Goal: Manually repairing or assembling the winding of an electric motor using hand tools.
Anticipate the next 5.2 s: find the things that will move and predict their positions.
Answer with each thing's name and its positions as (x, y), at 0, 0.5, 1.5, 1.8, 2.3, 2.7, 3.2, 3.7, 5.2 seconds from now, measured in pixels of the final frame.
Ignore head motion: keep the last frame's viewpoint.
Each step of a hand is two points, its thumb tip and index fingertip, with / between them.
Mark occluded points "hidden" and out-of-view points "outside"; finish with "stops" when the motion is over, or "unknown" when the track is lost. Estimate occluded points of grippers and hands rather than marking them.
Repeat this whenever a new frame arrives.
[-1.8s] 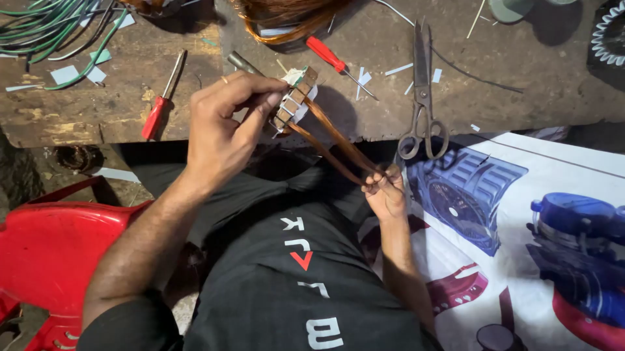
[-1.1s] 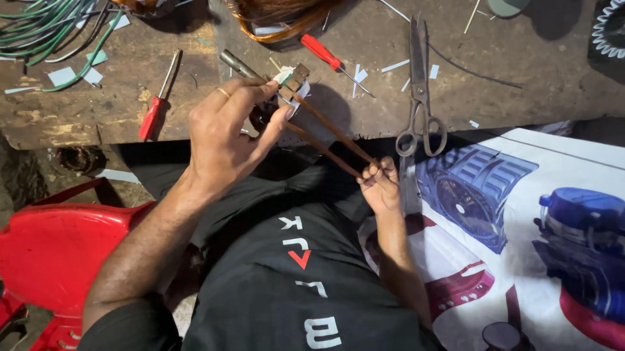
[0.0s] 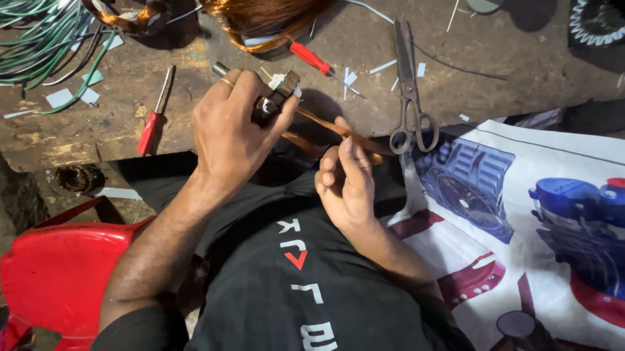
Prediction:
small looped coil of copper wire: (332, 135) (374, 142) (381, 132) (387, 133) (380, 83) (355, 83) (283, 50) (282, 45) (295, 38)
left hand: (294, 101)/(259, 101) (297, 100)/(263, 97) (299, 124)/(313, 99) (294, 127)/(311, 105) (263, 90)/(258, 59) (264, 121)/(262, 97) (268, 118)/(267, 105) (260, 109)/(256, 103) (261, 91)/(254, 75)
right hand: (351, 144)/(338, 121) (368, 143)/(358, 125) (373, 132)/(362, 120) (371, 130)/(360, 115) (312, 135)/(315, 120) (292, 131)/(289, 124) (281, 126)/(283, 120) (284, 125)/(284, 117) (297, 129)/(278, 119)

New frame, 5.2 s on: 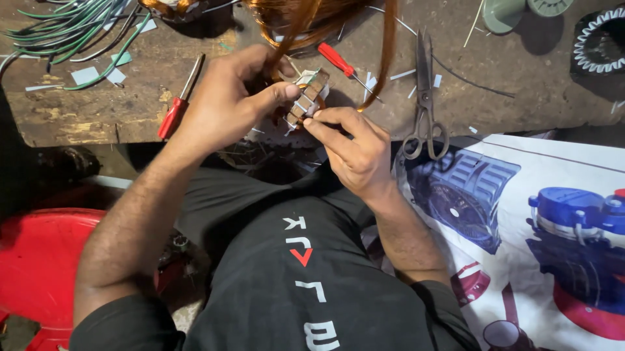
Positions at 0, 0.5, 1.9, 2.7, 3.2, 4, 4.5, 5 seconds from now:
small looped coil of copper wire: (334, 44) (345, 56) (356, 59) (373, 108) (347, 119) (320, 136) (316, 137) (316, 139)
left hand: (294, 91)/(287, 75) (288, 87)/(297, 80) (289, 91)/(297, 80) (290, 88)/(295, 67) (289, 82)/(300, 78) (291, 79)/(298, 75) (289, 80)/(296, 76) (285, 80)/(294, 75)
right hand: (322, 132)/(308, 120) (320, 129)/(328, 113) (318, 134)/(309, 113) (447, 139)/(476, 101) (442, 176)/(466, 162) (321, 109)/(322, 95) stops

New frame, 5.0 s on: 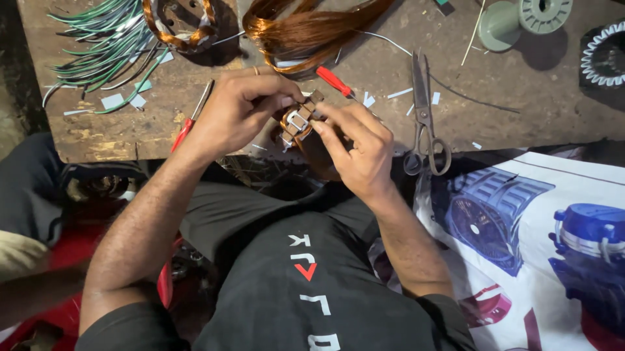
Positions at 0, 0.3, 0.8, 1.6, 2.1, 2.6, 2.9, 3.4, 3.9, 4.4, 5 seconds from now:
small looped coil of copper wire: (317, 151) (318, 153) (319, 152) (322, 143) (324, 138) (329, 134) (327, 136) (336, 145) (356, 165) (347, 172) (351, 150)
left hand: (288, 98)/(296, 93) (291, 104)/(296, 97) (293, 106)/(294, 97) (308, 132)/(294, 103) (313, 147)/(292, 101) (288, 123)/(297, 102) (290, 123)/(298, 101) (306, 132)/(294, 103) (316, 133)/(290, 105) (314, 124)/(296, 109) (315, 119)/(296, 106)
right hand: (318, 124)/(321, 107) (323, 124)/(324, 114) (329, 130)/(331, 120) (331, 138)/(333, 126) (328, 144)/(321, 133) (306, 142)/(306, 132) (307, 144)/(305, 135) (334, 149)/(348, 118) (409, 188)/(410, 162) (391, 195)/(393, 187) (359, 160)/(345, 141)

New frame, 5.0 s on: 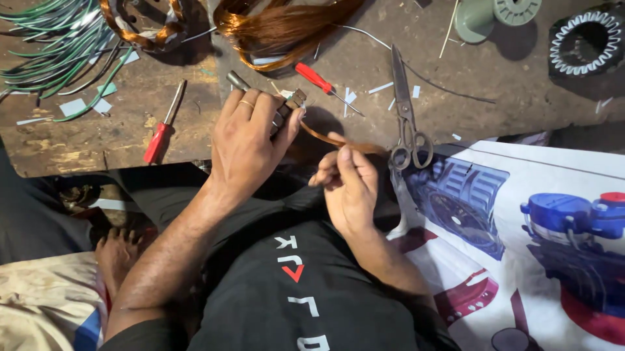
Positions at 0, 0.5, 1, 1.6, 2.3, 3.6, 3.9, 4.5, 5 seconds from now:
small looped coil of copper wire: (337, 144) (365, 138) (335, 121) (309, 119) (301, 96) (303, 79) (308, 85) stops
left hand: (298, 115)/(279, 102) (302, 114)/(280, 105) (281, 113)/(286, 100) (283, 139)/(283, 123) (277, 122)/(275, 112) (278, 103)/(269, 87) (270, 107)/(277, 94) (264, 97)/(253, 72) (255, 129)/(260, 120)
right hand: (345, 153)/(330, 135) (356, 138)/(347, 123) (294, 148)/(296, 140) (296, 148)/(296, 140) (293, 143)/(294, 133) (304, 143)/(287, 132) (301, 140)/(289, 130) stops

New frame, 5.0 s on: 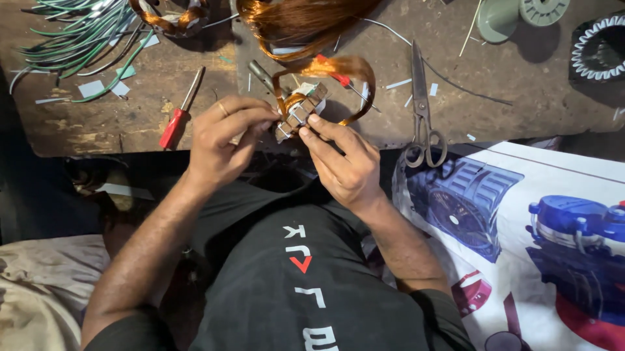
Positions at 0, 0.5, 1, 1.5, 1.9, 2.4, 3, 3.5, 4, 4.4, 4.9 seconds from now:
small looped coil of copper wire: (326, 84) (328, 85) (328, 101) (328, 99) (324, 92) (332, 84) (343, 126) (316, 135) (313, 133) (315, 136) (320, 134)
left hand: (268, 123)/(273, 114) (291, 104)/(287, 85) (287, 102)/(295, 89) (288, 102)/(292, 87) (281, 104)/(283, 89) (289, 103)/(299, 83) (287, 95)/(300, 87) (287, 94)/(299, 82) (287, 92)/(294, 86) (287, 100)/(297, 89) (290, 112)/(289, 94)
right hand: (311, 140)/(304, 127) (310, 140)/(303, 127) (305, 136)/(307, 129) (305, 149)/(308, 130) (298, 158)/(310, 124) (347, 118)/(380, 46) (384, 163)/(400, 144) (323, 118)/(325, 103) (322, 115)/(325, 102) (327, 123)/(329, 112) (332, 133)/(334, 122)

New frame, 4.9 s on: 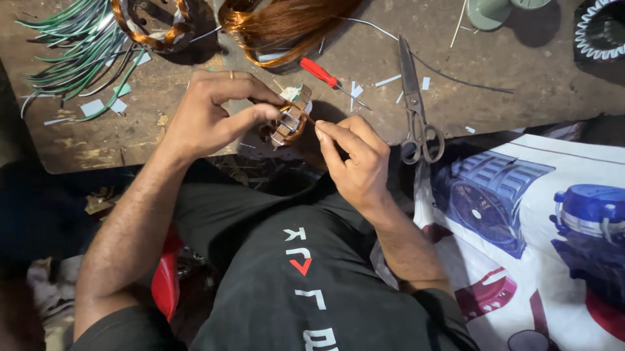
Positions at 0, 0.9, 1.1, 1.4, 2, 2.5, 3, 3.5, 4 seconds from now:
small looped coil of copper wire: (308, 135) (296, 137) (299, 139) (299, 139) (297, 138) (300, 147) (303, 142) (305, 144) (338, 149)
left hand: (276, 115)/(274, 98) (268, 119)/(271, 99) (271, 120)/(278, 100) (276, 129)/(276, 102) (269, 123)/(273, 94) (292, 149)/(265, 106) (290, 134)/(277, 98) (296, 134)/(275, 96) (319, 139)/(284, 102)
right hand: (320, 133)/(320, 121) (286, 140)/(288, 127) (298, 142)/(297, 129) (294, 140)/(296, 127) (295, 139)/(290, 129) (297, 138)/(291, 126) (309, 129)/(307, 118) (311, 133)/(306, 117) (376, 167)/(367, 160)

